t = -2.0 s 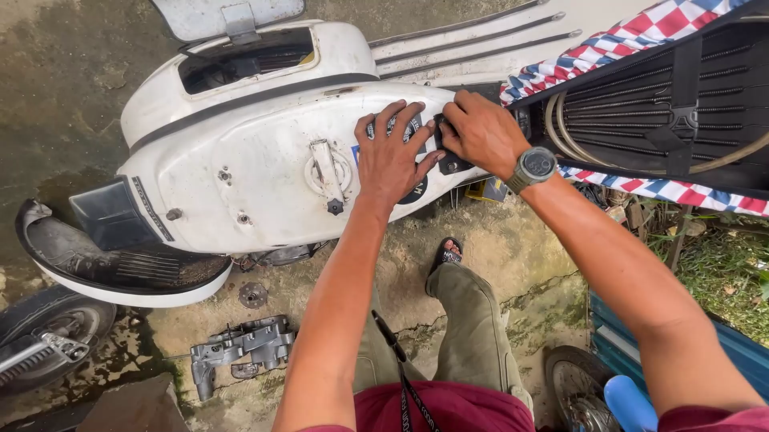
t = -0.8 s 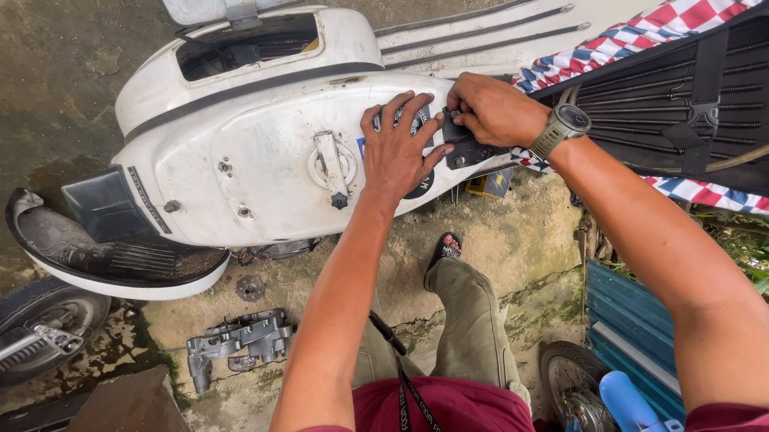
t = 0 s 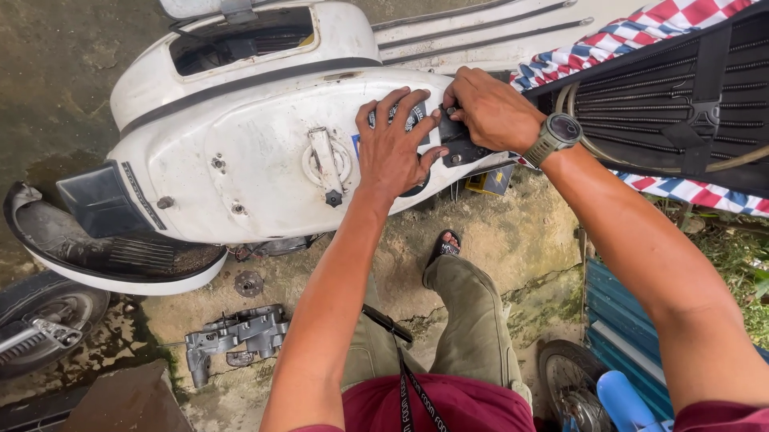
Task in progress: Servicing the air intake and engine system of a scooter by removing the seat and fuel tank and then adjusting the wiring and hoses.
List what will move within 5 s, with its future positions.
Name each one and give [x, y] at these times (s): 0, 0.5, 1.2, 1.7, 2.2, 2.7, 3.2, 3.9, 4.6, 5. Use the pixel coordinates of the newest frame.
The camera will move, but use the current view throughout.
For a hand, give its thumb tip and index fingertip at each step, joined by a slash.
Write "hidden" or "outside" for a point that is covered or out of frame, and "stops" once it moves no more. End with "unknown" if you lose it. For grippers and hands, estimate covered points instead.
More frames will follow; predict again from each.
scooter seat with checkered cover: [685, 108] [685, 108] [714, 102] [697, 102] [638, 117] stops
right hand: [457, 112]/[452, 104] [481, 133]/[482, 120] [744, 193]/outside [754, 178]/outside [457, 130]/[455, 108] [450, 118]/[454, 105] [442, 118]/[473, 117] [441, 160]/[459, 156] [421, 175]/[427, 158] [446, 205]/[450, 205]

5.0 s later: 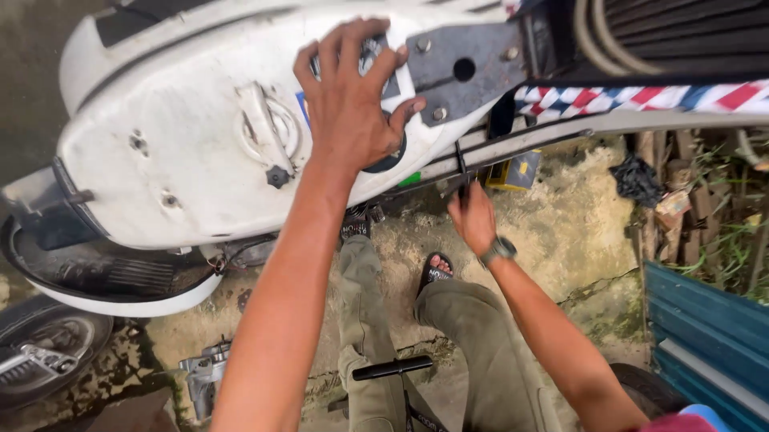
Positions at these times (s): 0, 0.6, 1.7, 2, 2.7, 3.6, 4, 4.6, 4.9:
metal T-handle socket wrench: [461, 186] [496, 1] [464, 38] [469, 24] [469, 16] [467, 19] [476, 14] [465, 17] [467, 15]
left hand: [423, 95]/[399, 56] [428, 101]/[406, 63] [428, 99]/[408, 62] [430, 100]/[411, 61] [265, 8]/outside [261, 79]/[249, 55] [285, 99]/[275, 101] [279, 102]/[270, 99] [276, 103]/[266, 99]
right hand: [457, 196]/[462, 196] [475, 6]/[462, 1] [417, 29]/[437, 22] [428, 14]/[434, 16] [427, 24]/[428, 26] [429, 28]/[432, 28] [433, 22]/[431, 28] [423, 26]/[429, 22] [416, 20]/[428, 14]

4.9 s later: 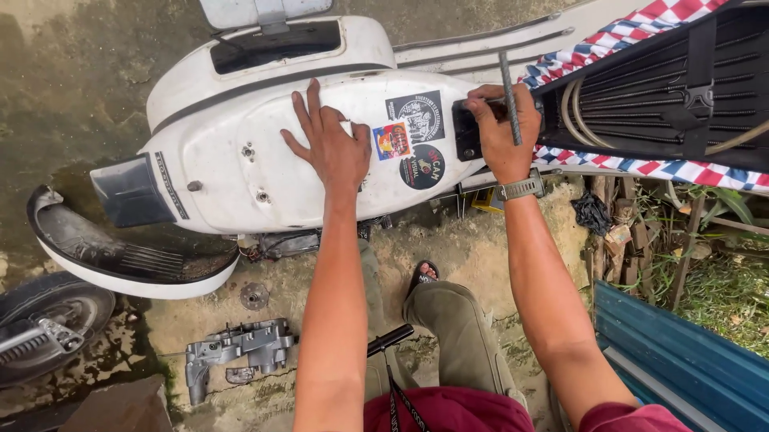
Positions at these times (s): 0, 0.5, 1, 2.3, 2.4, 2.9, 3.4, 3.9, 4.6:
metal T-handle socket wrench: [505, 100] [500, 100] [524, 139] [495, 161] [496, 159] [473, 159] [484, 151] [494, 150] [482, 115]
left hand: [351, 130]/[346, 127] [351, 132]/[319, 87] [475, 166]/[473, 139] [479, 164]/[483, 145] [482, 155]/[483, 147] [470, 158]/[472, 156] [473, 158]/[481, 146] [483, 149]/[489, 133] [481, 116]/[475, 103]
right hand: [472, 97]/[480, 94] [481, 102]/[476, 97] [497, 139]/[491, 141] [499, 173]/[521, 162] [490, 170]/[515, 133] [520, 166]/[491, 176] [479, 157]/[497, 164] [496, 141]/[519, 154] [479, 100]/[508, 95]

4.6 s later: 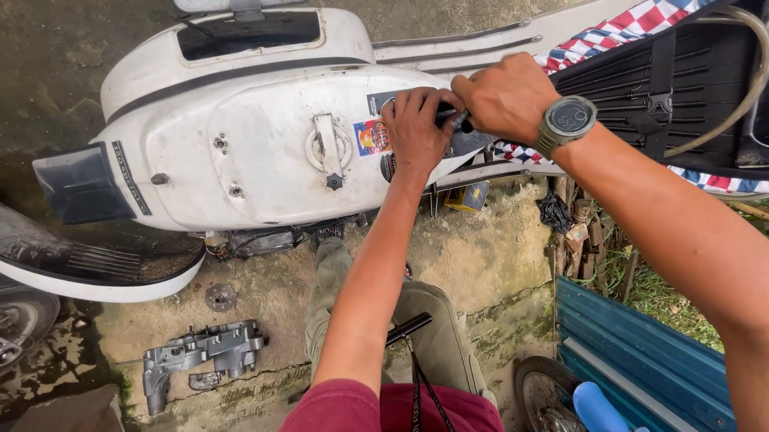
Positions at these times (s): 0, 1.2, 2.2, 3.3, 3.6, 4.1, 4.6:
scooter seat with checkered cover: [667, 96] [667, 96] outside [382, 121] [383, 126] [370, 129] [363, 131]
metal T-handle socket wrench: [454, 115] [523, 98] outside [258, 321] [254, 315] [250, 321] [243, 314]
left hand: [454, 117]/[448, 103] [444, 120]/[469, 73] unknown
right hand: [452, 100]/[479, 97] [559, 136]/[558, 131] outside [221, 248]/[218, 203] [233, 242]/[219, 199] [217, 248]/[218, 206] [205, 245]/[209, 205]

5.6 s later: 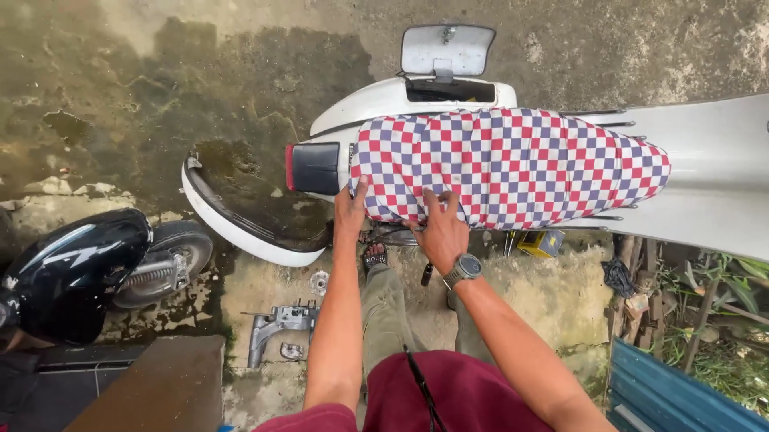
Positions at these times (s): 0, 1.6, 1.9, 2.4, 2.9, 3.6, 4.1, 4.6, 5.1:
scooter seat with checkered cover: [502, 168] outside outside [726, 173] [743, 173] stops
metal T-handle socket wrench: [428, 272] outside outside outside [746, 206] [635, 160] [641, 161] [636, 172] [638, 168]
left hand: [369, 174]/[370, 184] outside [756, 159]/[722, 136] [564, 206]/[552, 195] [599, 172]/[605, 168] [613, 178]/[615, 161] stops
right hand: [404, 224]/[426, 191] outside outside outside [740, 182]/[740, 213] [660, 162]/[658, 161] [654, 156]/[667, 139] [647, 148]/[664, 186] [673, 148]/[693, 176]

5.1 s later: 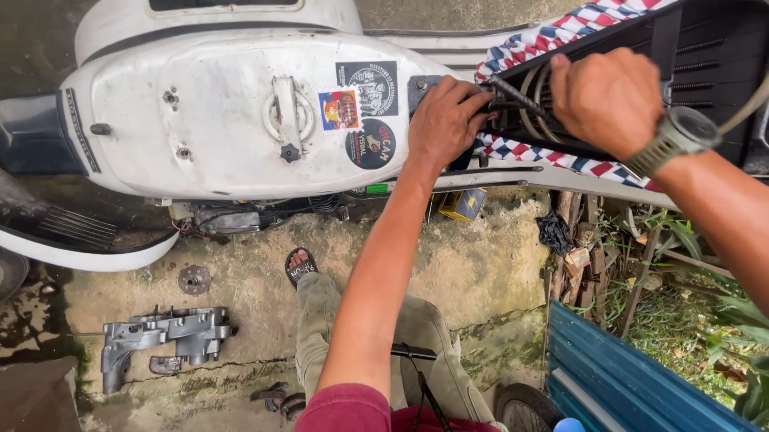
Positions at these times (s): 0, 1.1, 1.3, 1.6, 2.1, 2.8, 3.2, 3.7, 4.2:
metal T-handle socket wrench: [517, 98] [518, 100] [513, 100] [507, 98] [491, 91] [498, 99] [504, 85] [529, 106] [460, 147]
left hand: [488, 116]/[490, 93] [486, 117]/[491, 92] [491, 118]/[493, 91] [491, 117]/[496, 92] [490, 117]/[492, 91] [490, 121]/[492, 92] [476, 131]/[474, 91] [295, 150]/[290, 142] [299, 147]/[280, 151]
right hand: [556, 56]/[586, 105] [506, 69]/[560, 129] [552, 117]/[503, 59] [499, 106]/[567, 120] [516, 96]/[516, 96] [522, 62]/[537, 105] [522, 81]/[534, 86] [578, 64]/[575, 116] [468, 153]/[449, 144]

